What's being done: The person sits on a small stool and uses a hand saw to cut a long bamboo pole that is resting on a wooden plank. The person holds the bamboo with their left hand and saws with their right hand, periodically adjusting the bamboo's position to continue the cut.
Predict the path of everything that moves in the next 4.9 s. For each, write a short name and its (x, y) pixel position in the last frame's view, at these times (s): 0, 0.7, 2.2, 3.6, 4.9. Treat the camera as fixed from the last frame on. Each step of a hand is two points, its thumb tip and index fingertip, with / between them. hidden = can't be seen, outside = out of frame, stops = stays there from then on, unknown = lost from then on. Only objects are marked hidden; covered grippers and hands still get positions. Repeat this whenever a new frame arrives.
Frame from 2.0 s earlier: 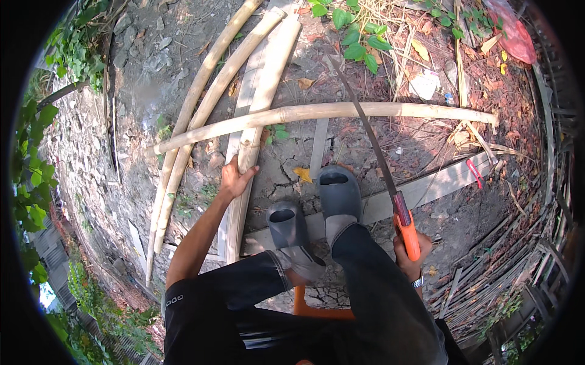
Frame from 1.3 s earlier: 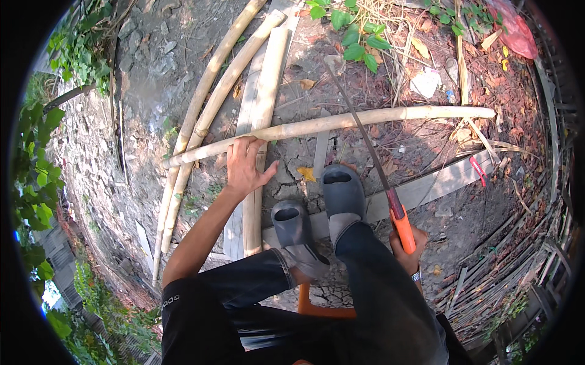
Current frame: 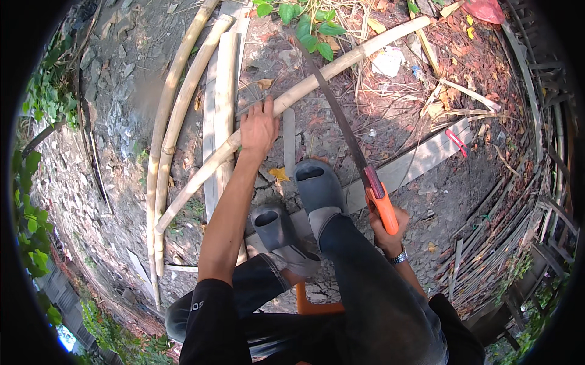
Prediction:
hand saw with orange handle: (355, 149) (335, 160) (342, 170) (343, 192) (361, 206)
long bamboo pole: (279, 104) (278, 109) (279, 109) (284, 131) (296, 139)
left hand: (279, 121)/(271, 98) (281, 116)/(269, 114) (276, 112)/(273, 113) (288, 151)/(275, 140) (291, 156)/(283, 151)
right hand: (372, 216)/(372, 210) (355, 210)/(356, 208) (362, 227)/(364, 226) (378, 247)/(382, 245) (382, 245)/(382, 242)

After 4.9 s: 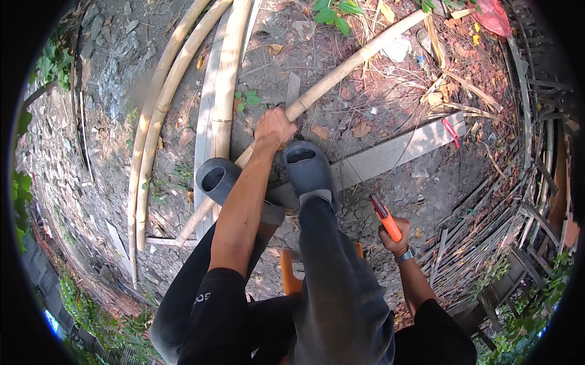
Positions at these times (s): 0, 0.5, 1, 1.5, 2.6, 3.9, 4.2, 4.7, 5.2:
hand saw with orange handle: (358, 180) (346, 170) (316, 129) (314, 126) (345, 168) (331, 171) (369, 168) (353, 167) (349, 169)
long bamboo pole: (294, 111) (285, 113) (286, 110) (282, 112) (291, 111) (296, 114) stops
right hand: (377, 221)/(377, 218) (374, 220)/(375, 220) (350, 192)/(355, 192) (343, 190)/(350, 188) (370, 225)/(371, 223) (351, 240)/(354, 239) (386, 244)/(389, 247) (376, 234)/(377, 234) (376, 232)/(380, 234)

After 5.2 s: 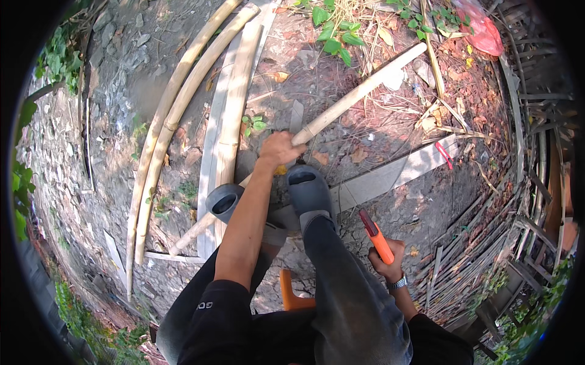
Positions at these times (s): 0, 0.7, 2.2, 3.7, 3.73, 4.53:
hand saw with orange handle: (347, 192) (350, 197) (349, 183) (327, 166) (317, 156) (337, 187)
right hand: (373, 249)/(377, 251) (376, 256)/(378, 255) (380, 250)/(383, 251) (373, 246)/(372, 245) (371, 244)/(371, 242) (361, 250)/(365, 251)

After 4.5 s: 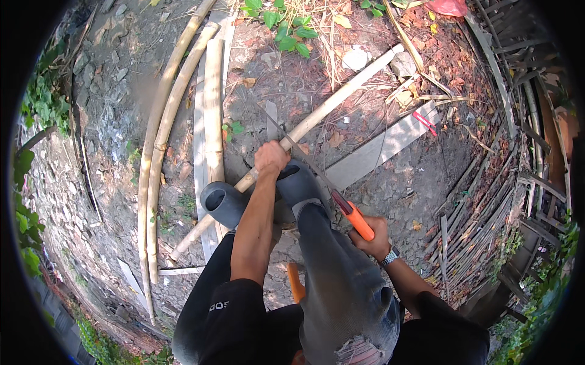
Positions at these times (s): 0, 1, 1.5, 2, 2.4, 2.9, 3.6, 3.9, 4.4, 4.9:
hand saw with orange handle: (318, 173) (303, 159) (329, 195) (336, 202) (322, 178) (305, 158) (339, 204) (313, 163) (301, 148) (360, 158)
right hand: (354, 230)/(357, 231) (345, 226)/(348, 226) (357, 246)/(363, 246) (367, 250)/(370, 251) (355, 236)/(359, 236) (346, 215)/(351, 217) (365, 251)/(369, 249) (347, 215)/(351, 215) (339, 211)/(343, 211) (383, 224)/(385, 223)

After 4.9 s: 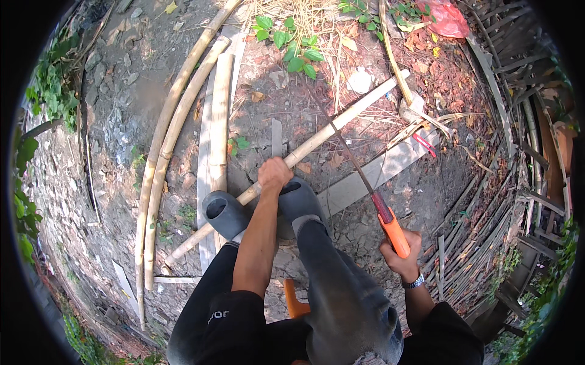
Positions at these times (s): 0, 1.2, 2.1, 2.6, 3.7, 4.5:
hand saw with orange handle: (363, 177) (368, 181) (367, 184) (385, 179) (308, 109) (492, 54)
left hand: (287, 170)/(280, 167) (289, 172)/(281, 169) (295, 170)/(283, 165) (302, 167)/(292, 156) (300, 170)/(285, 158) (284, 171)/(277, 169)
right hand: (383, 241)/(384, 241) (384, 245)/(387, 248) (424, 218)/(429, 192) (460, 202)/(462, 171) (328, 43)/(313, 14) (562, 149)/(553, 138)

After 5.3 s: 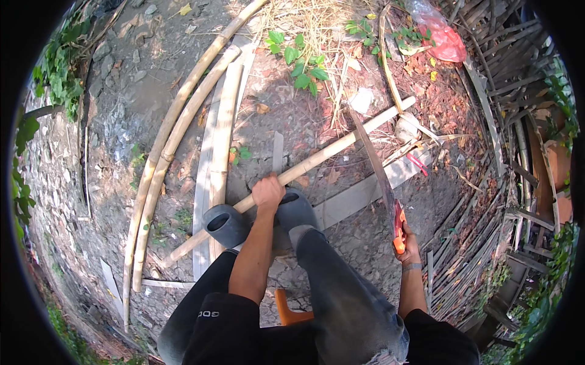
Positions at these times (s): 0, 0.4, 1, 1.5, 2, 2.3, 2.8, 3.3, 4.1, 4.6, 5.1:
hand saw with orange handle: (382, 178) (368, 182) (330, 198) (331, 201) (339, 224) (313, 183) (350, 225) (377, 230) (364, 233) (327, 196) (329, 208)
long bamboo pole: (285, 178) (289, 175) (287, 170) (288, 171) (289, 172) (295, 178) (288, 175) (289, 173) (268, 169) (273, 170) (273, 169)
left hand: (279, 184)/(274, 181) (288, 185)/(279, 175) (288, 179)/(279, 172) (291, 180)/(278, 175) (289, 178)/(279, 177) (287, 181)/(281, 181) (283, 181)/(277, 179) (292, 179)/(280, 175) (273, 174)/(257, 173) (272, 177)/(263, 174) (268, 175)/(262, 173)
right hand: (406, 221)/(403, 223) (389, 225)/(389, 229) (352, 242)/(362, 249) (356, 249)/(368, 256) (360, 272)/(367, 274) (339, 236)/(341, 234) (375, 277)/(375, 273) (407, 281)/(410, 281) (383, 281)/(386, 280) (359, 244)/(366, 246) (362, 255)/(367, 255)

